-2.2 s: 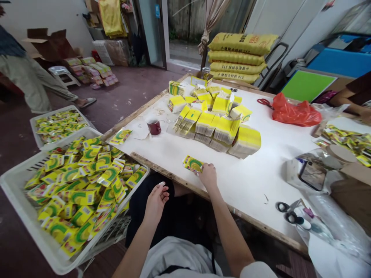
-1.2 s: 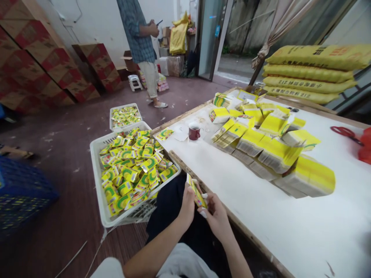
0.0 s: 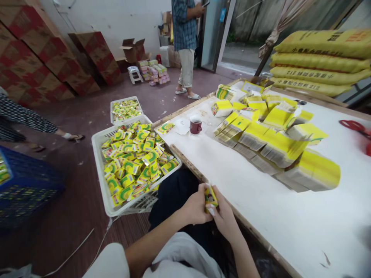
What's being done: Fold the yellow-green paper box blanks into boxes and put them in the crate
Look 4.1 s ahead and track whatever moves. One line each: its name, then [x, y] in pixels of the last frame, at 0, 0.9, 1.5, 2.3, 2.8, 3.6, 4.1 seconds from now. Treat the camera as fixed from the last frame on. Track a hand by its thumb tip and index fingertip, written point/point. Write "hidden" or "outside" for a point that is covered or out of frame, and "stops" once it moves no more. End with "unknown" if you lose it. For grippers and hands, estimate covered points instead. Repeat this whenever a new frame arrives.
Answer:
white plastic crate full of yellow boxes: [136, 166] [136, 166] [136, 166] [135, 159] [135, 148] [133, 155] [130, 154]
left hand: [213, 215]/[212, 192] [206, 204]/[206, 184] [157, 185]/[147, 176] [147, 175]/[138, 168] [132, 169]/[125, 162] [135, 170]/[131, 164] [135, 170]/[130, 167]
right hand: [211, 199]/[207, 186] [209, 202]/[216, 185] [227, 195]/[229, 188] [229, 195]/[231, 187] [227, 193]/[227, 187] [227, 194]/[225, 191] [227, 193]/[226, 192]

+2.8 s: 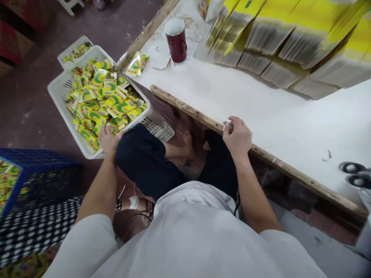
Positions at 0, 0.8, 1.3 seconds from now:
white plastic crate full of yellow boxes: [101, 102] [98, 110] [92, 110]
left hand: [120, 130]/[107, 125] [123, 131]/[117, 126] [123, 130]/[117, 129]

